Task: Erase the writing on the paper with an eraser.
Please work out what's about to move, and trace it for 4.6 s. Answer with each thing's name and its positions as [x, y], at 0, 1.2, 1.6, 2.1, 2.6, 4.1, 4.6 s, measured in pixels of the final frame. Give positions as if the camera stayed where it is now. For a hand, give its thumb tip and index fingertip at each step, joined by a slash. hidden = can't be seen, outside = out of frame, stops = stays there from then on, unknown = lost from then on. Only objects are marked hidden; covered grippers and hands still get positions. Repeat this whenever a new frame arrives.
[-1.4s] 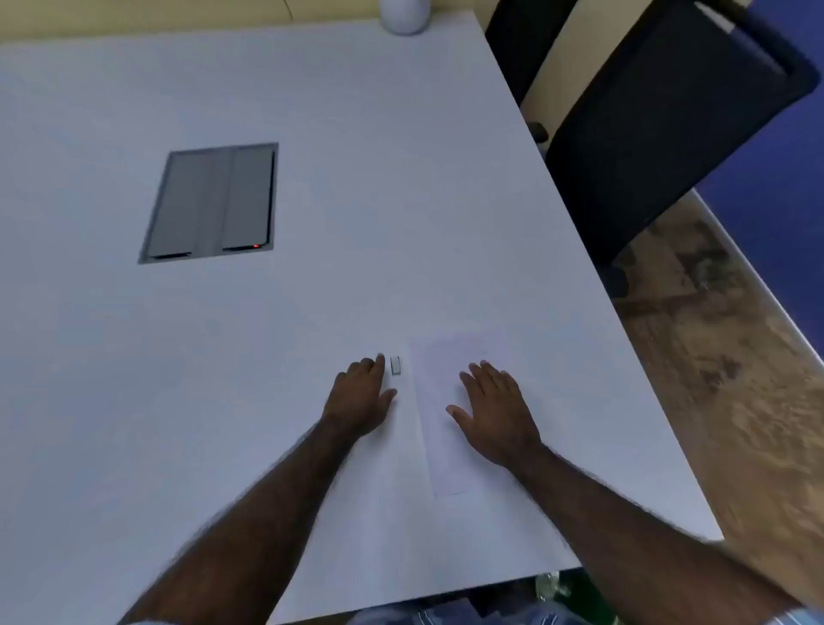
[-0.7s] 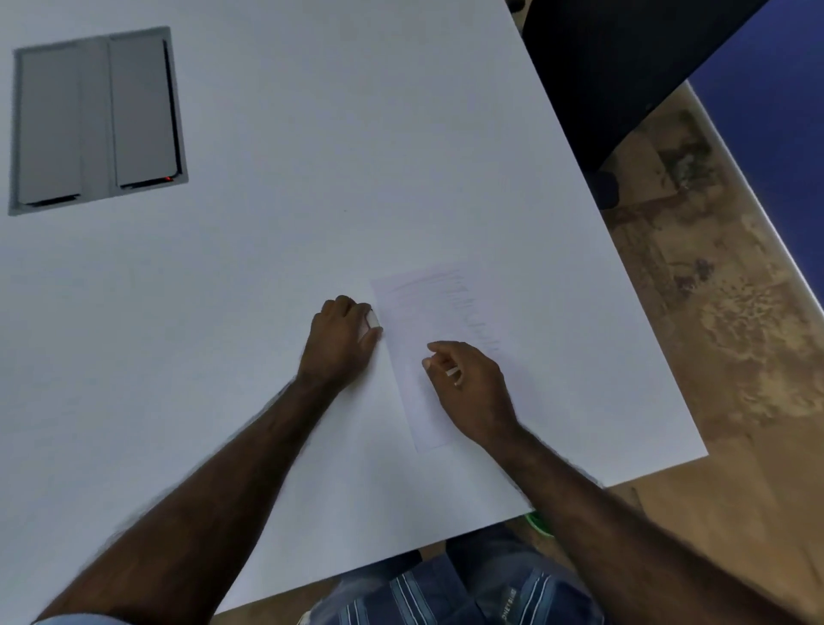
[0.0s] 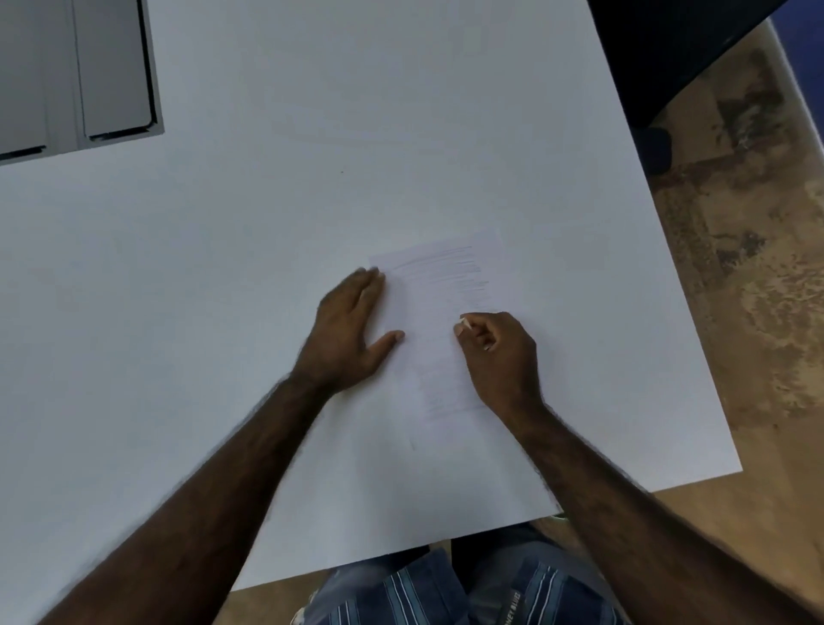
small white eraser: [466, 323] [384, 321] [386, 312] [397, 303] [391, 301] [418, 297] [392, 332]
white paper sheet with pencil lines: [453, 335] [465, 349] [460, 348] [464, 347] stops
left hand: [398, 332]/[375, 277] [409, 363]/[365, 299] stops
right hand: [461, 330]/[465, 326] [384, 320]/[383, 316] [390, 313]/[394, 315] [397, 303]/[401, 310] [392, 300]/[397, 304] [419, 297]/[421, 304] [392, 334]/[394, 332]

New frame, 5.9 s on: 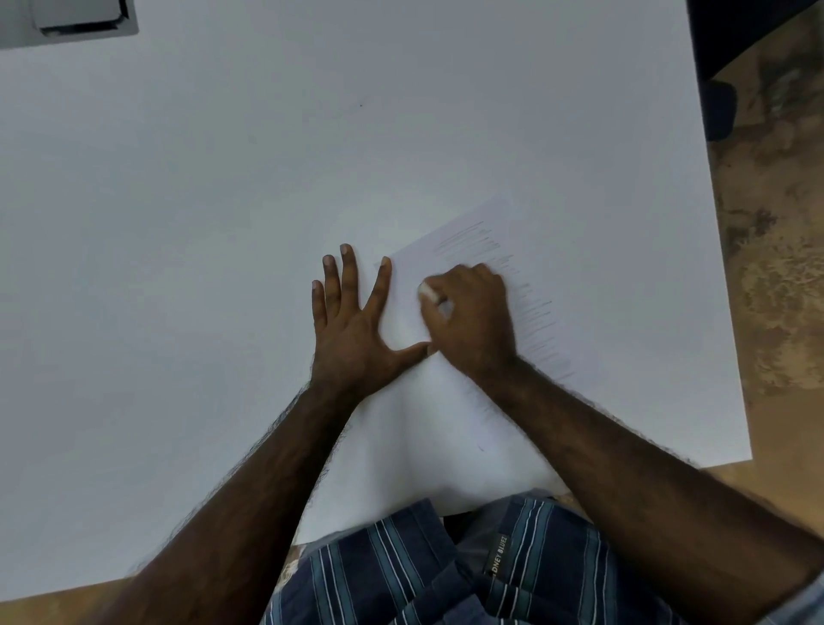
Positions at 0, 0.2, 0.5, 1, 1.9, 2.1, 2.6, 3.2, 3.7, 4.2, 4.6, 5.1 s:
small white eraser: [429, 292] [455, 272] [444, 283] [434, 289] [461, 272] [423, 310] [456, 269] [423, 261] [421, 272] [416, 298] [459, 268] [442, 276]
left hand: [435, 339]/[381, 258] [436, 339]/[381, 255] [436, 339]/[381, 256] [435, 339]/[380, 256] [436, 341]/[381, 255] [434, 338]/[380, 256] [438, 340]/[382, 254] [437, 339]/[378, 254] [436, 338]/[378, 255] [434, 336]/[378, 256] [436, 339]/[377, 255] [424, 307]/[407, 242]
right hand: [430, 293]/[433, 295] [459, 274]/[460, 277] [445, 286]/[446, 289] [435, 288]/[438, 296] [465, 275]/[466, 280] [424, 311]/[428, 310] [456, 270]/[459, 275] [422, 261]/[427, 263] [419, 272]/[425, 271] [415, 298]/[420, 294] [459, 269]/[462, 274] [442, 278]/[449, 274]

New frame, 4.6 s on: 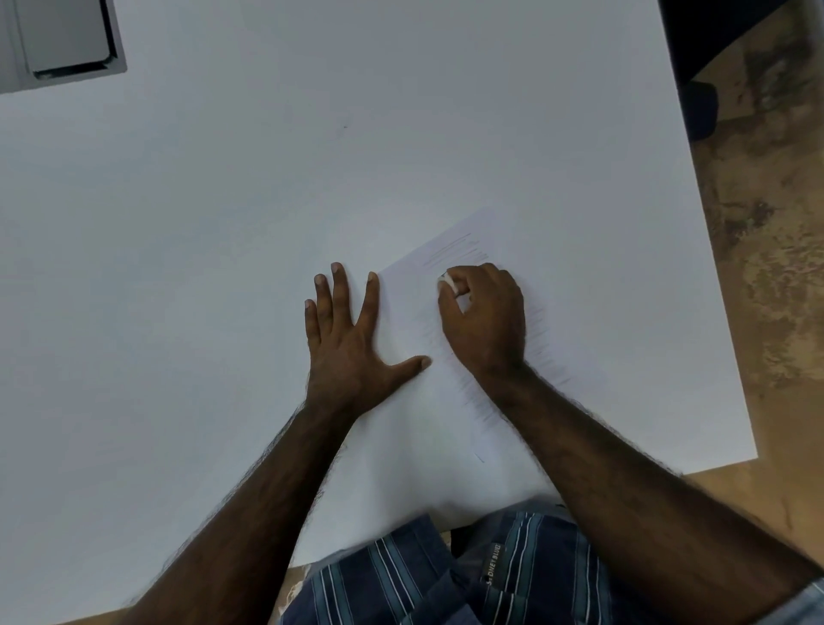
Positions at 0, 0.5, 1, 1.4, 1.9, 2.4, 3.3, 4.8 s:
small white eraser: [448, 282] [432, 291] [453, 276] [465, 263] [456, 269] [435, 287] [462, 258] [418, 280]
left hand: [429, 354]/[367, 274] [415, 323]/[396, 259] [421, 322]/[398, 260] [424, 320]/[395, 261] [426, 325]/[395, 261] [421, 333]/[390, 282] [438, 347]/[392, 279] [451, 371]/[395, 279]
right hand: [448, 284]/[452, 287] [432, 293]/[438, 288] [452, 276]/[453, 275] [468, 260]/[470, 260] [454, 268]/[458, 270] [437, 285]/[440, 282] [464, 256]/[467, 257] [417, 276]/[421, 272]

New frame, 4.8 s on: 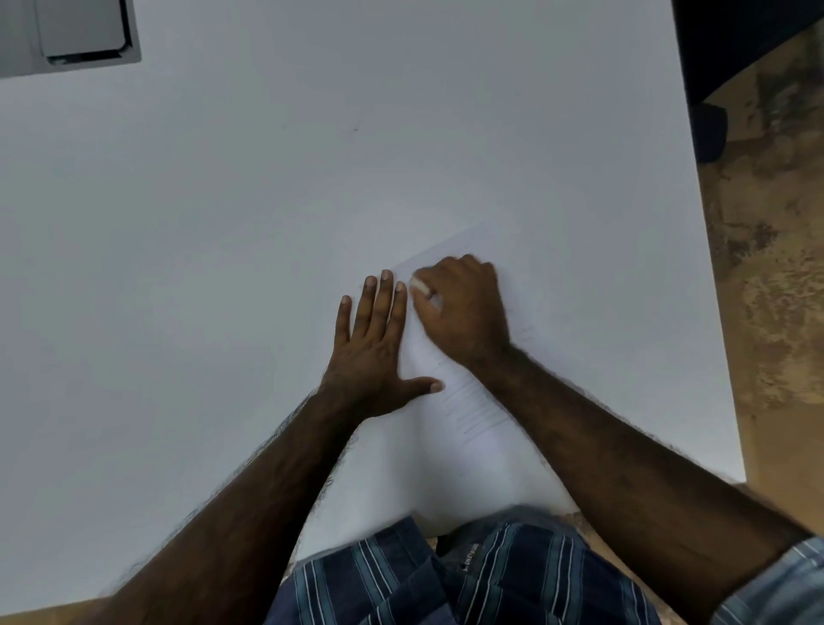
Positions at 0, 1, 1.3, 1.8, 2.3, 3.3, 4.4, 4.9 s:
small white eraser: [420, 286] [425, 277] [422, 289] [483, 271] [451, 297] [472, 275] [459, 289] [487, 260]
left hand: [447, 379]/[397, 285] [449, 378]/[398, 283] [447, 378]/[397, 284] [447, 379]/[396, 283] [447, 380]/[397, 283] [447, 380]/[397, 283] [450, 317]/[425, 264] [451, 314]/[426, 261]
right hand: [420, 283]/[423, 279] [424, 275]/[428, 271] [417, 289]/[424, 280] [487, 271]/[486, 273] [451, 298]/[451, 298] [472, 277]/[472, 279] [460, 288]/[460, 289] [491, 263]/[491, 265]

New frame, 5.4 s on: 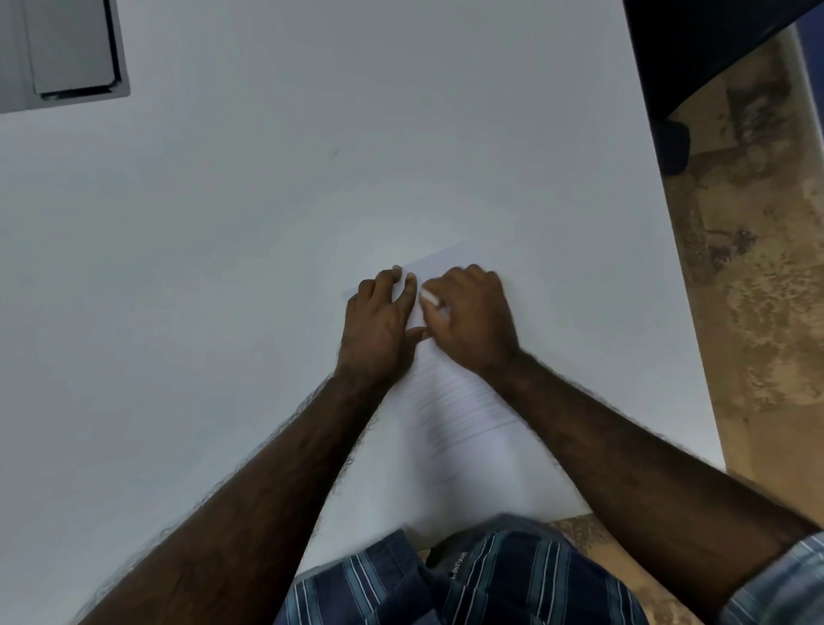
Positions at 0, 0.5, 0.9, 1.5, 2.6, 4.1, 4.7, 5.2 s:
small white eraser: [430, 296] [460, 268] [450, 263] [465, 257] [451, 309] [466, 287] [433, 311] [477, 287]
left hand: [429, 328]/[406, 278] [430, 329]/[406, 278] [434, 323]/[402, 275] [429, 328]/[403, 274] [431, 325]/[402, 270] [405, 387]/[369, 302] stops
right hand: [431, 297]/[431, 296] [462, 266]/[463, 270] [453, 263]/[454, 266] [468, 255]/[469, 258] [449, 310]/[455, 307] [474, 288]/[471, 291] [437, 310]/[438, 311] [485, 288]/[482, 292]

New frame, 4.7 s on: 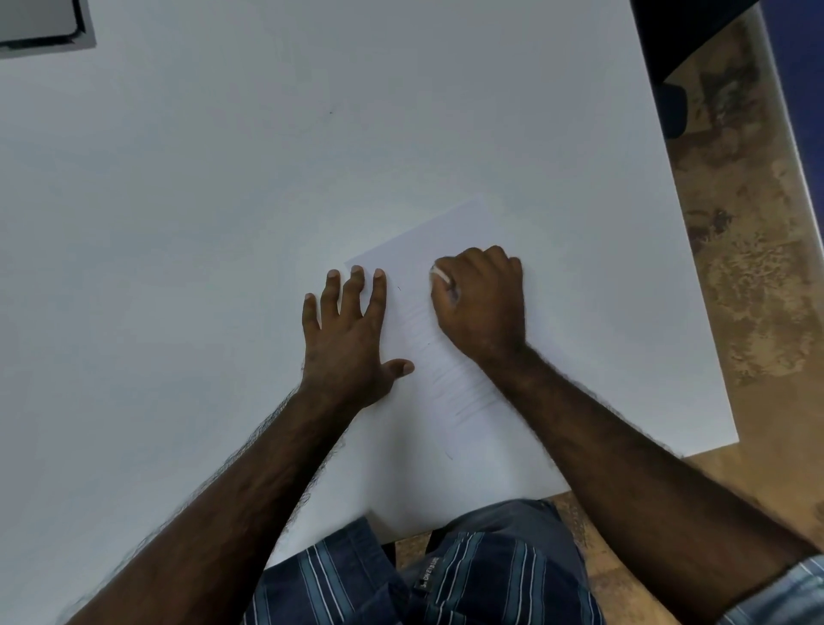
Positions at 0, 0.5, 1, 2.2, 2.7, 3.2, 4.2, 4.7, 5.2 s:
small white eraser: [442, 276] [488, 249] [439, 264] [423, 300] [413, 307] [394, 331] [401, 325] [424, 313] [454, 278]
left hand: [415, 357]/[374, 266] [415, 358]/[375, 266] [415, 356]/[375, 266] [419, 373]/[363, 274] [419, 372]/[363, 275] [418, 366]/[364, 275] [419, 370]/[363, 276] stops
right hand: [447, 274]/[446, 277] [495, 250]/[493, 254] [444, 263]/[443, 265] [429, 304]/[426, 299] [413, 307]/[414, 301] [395, 332]/[396, 322] [399, 327]/[401, 318] [427, 314]/[427, 311] [460, 281]/[458, 282]

